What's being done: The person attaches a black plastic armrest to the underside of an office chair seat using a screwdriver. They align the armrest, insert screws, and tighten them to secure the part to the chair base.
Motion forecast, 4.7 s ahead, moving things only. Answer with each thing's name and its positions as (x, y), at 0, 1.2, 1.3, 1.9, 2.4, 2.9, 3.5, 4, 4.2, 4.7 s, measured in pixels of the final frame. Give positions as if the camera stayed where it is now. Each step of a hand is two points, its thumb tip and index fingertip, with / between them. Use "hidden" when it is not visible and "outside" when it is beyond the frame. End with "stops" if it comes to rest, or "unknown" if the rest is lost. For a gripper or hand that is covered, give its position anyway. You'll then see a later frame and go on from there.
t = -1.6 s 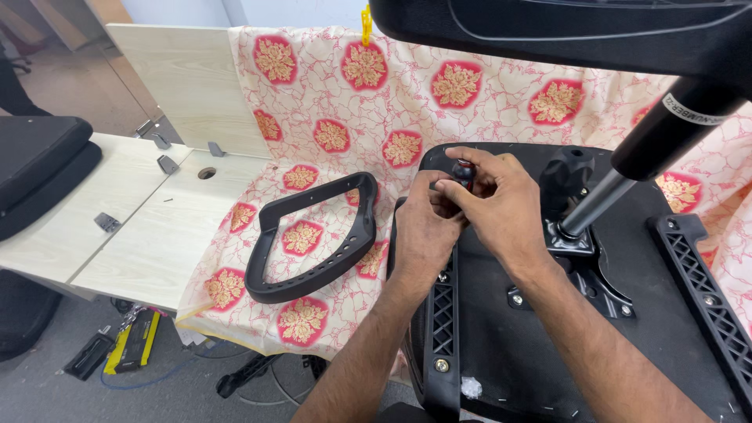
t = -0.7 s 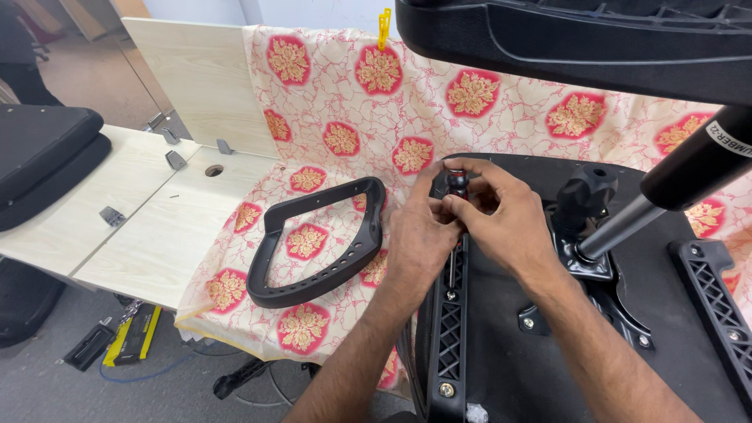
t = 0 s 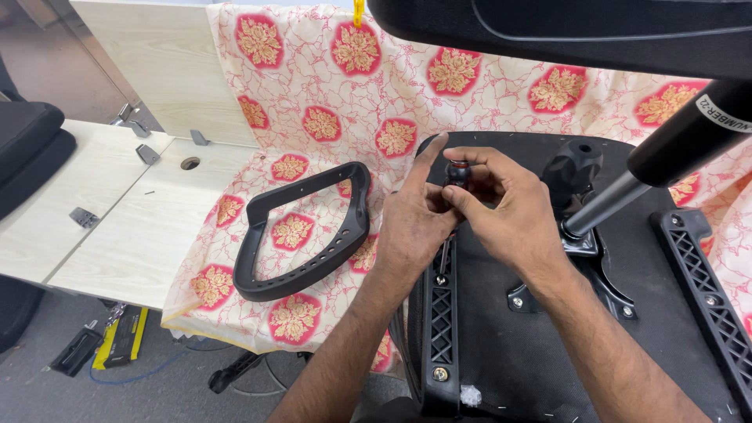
red and black screwdriver: (454, 202) (457, 208) (455, 208) (455, 205) (460, 201) (469, 211) (468, 194) (458, 211) stops
left hand: (462, 205)/(434, 143) (472, 221)/(443, 179) (473, 213)/(442, 178) (465, 214)/(445, 180) (468, 223)/(459, 212) (469, 216)/(475, 203) (473, 223)/(450, 208) (461, 227)/(463, 213) (465, 226)/(456, 213) (463, 226)/(470, 207)
right hand: (450, 194)/(451, 156) (450, 200)/(457, 167) (450, 199)/(451, 165) (437, 207)/(446, 167) (457, 200)/(454, 162) (469, 195)/(468, 156) (454, 198)/(464, 152) (454, 207)/(450, 161) (441, 209)/(455, 166) (451, 208)/(460, 159)

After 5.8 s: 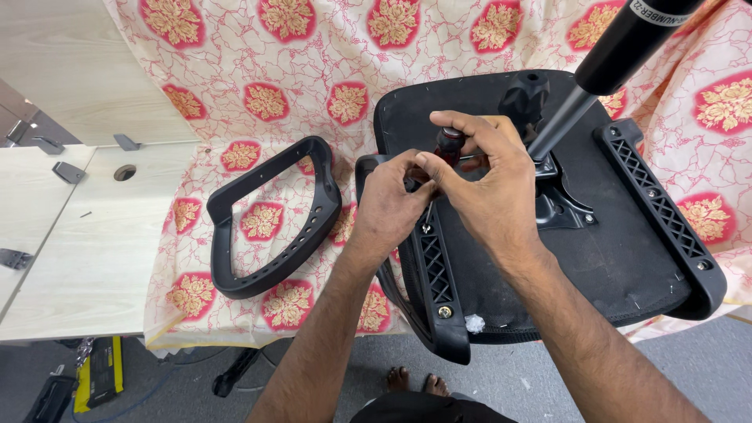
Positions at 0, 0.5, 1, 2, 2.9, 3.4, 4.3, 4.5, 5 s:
left hand: (442, 178)/(437, 167) (451, 174)/(443, 157) (461, 179)/(434, 167) (456, 180)/(444, 172) (454, 168)/(441, 165) (439, 177)/(441, 169) (450, 163)/(447, 151) (453, 161)/(450, 139) (452, 160)/(455, 139)
right hand: (425, 160)/(436, 119) (439, 151)/(435, 111) (432, 156)/(441, 119) (439, 165)/(465, 125) (443, 151)/(451, 111) (438, 162)/(439, 118) (442, 142)/(447, 102) (455, 142)/(450, 101) (449, 141)/(444, 100)

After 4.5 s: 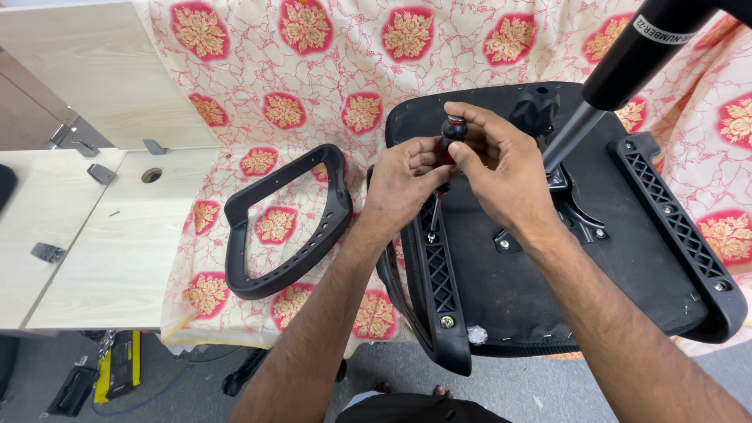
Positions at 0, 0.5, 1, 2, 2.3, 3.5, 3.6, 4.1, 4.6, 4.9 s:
red and black screwdriver: (448, 159) (443, 156) (437, 157) (444, 154) (442, 150) (453, 153) (456, 163) (497, 213) (471, 223) (468, 223)
left hand: (454, 166)/(452, 145) (453, 166)/(458, 145) (447, 167)/(435, 151) (452, 161)/(441, 105) (449, 157)/(438, 105) (456, 182)/(449, 117) (446, 188)/(439, 134) (428, 237)/(431, 227) (438, 235)/(432, 222) (437, 230)/(428, 223)
right hand: (453, 148)/(449, 108) (447, 146)/(443, 106) (430, 152)/(435, 107) (449, 151)/(447, 103) (436, 150)/(442, 103) (449, 158)/(467, 111) (460, 155)/(476, 108) (478, 194)/(496, 164) (456, 227)/(470, 201) (452, 229)/(468, 202)

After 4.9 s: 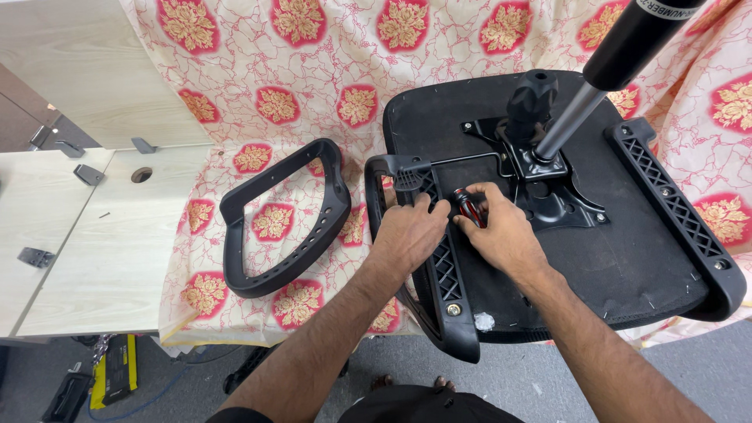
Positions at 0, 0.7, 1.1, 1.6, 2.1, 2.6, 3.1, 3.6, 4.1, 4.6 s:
red and black screwdriver: (472, 214) (460, 203) (457, 206) (453, 199) (446, 204) stops
small metal screw: hidden hidden hidden hidden hidden hidden (428, 226) (430, 218) (432, 211) (415, 216)
left hand: (440, 223)/(432, 216) (435, 229)/(437, 220) (438, 230)/(427, 222) (447, 214)/(429, 229) (445, 209)/(434, 217) (432, 218)/(425, 217) (434, 236)/(424, 205) (438, 251)/(429, 217) (429, 220)/(426, 214) (415, 222)/(418, 216)
right hand: (457, 221)/(471, 193) (453, 205)/(453, 181) (444, 198)/(440, 182) (452, 203)/(449, 186) (445, 227)/(450, 217) (435, 229)/(441, 220) (431, 230)/(441, 214) (432, 228)/(440, 223) (440, 218)/(444, 206) (452, 221)/(470, 195)

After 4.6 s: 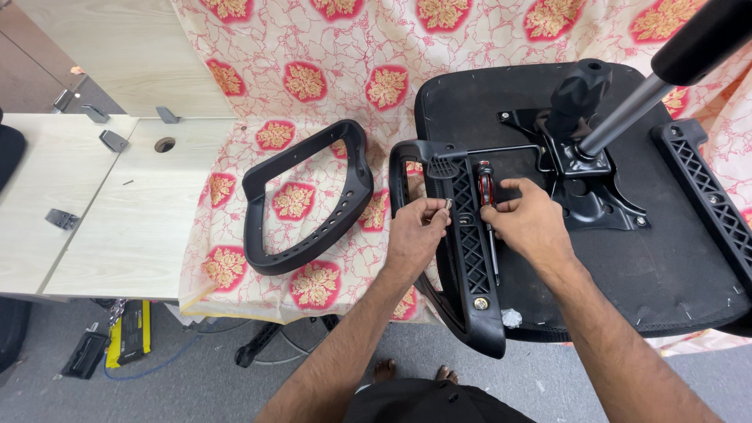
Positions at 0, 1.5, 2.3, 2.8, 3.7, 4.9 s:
red and black screwdriver: (488, 204) (483, 191) (548, 234) (666, 393) outside (632, 352)
left hand: (446, 210)/(449, 205) (416, 224)/(420, 223) (487, 289)/(458, 262) (524, 324)/(443, 258) (524, 333)/(446, 269) (501, 311)/(437, 242)
right hand: (486, 212)/(506, 186) (477, 202)/(479, 198) (539, 226)/(607, 174) (569, 301)/(633, 252) (574, 312)/(624, 259) (537, 272)/(577, 215)

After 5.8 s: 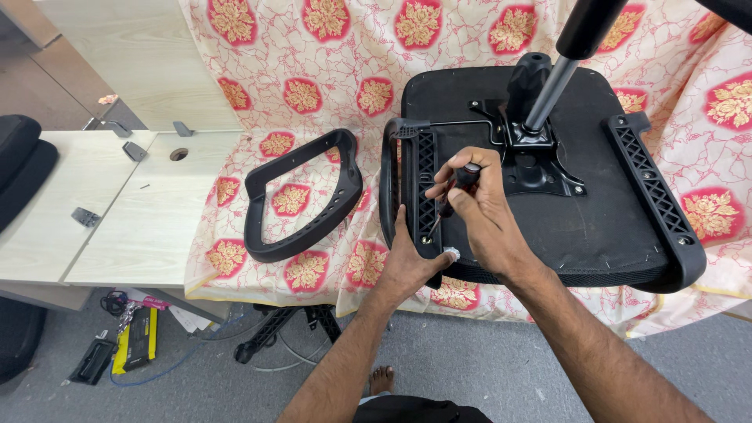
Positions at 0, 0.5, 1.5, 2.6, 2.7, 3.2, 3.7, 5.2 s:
red and black screwdriver: (452, 200) (436, 200) (446, 208) (437, 184) (437, 182) (442, 184) (435, 187) (428, 193)
left hand: (455, 257)/(398, 204) (454, 254)/(401, 207) (445, 246)/(406, 195) (450, 242)/(405, 196) (447, 243)/(405, 197) (446, 250)/(405, 197) (449, 227)/(421, 190) (436, 216)/(435, 201)
right hand: (452, 185)/(453, 161) (445, 165)/(431, 201) (492, 154)/(473, 190) (450, 126)/(441, 154) (456, 122)/(443, 150) (447, 132)/(456, 165) (438, 140)/(447, 177) (429, 183)/(431, 156)

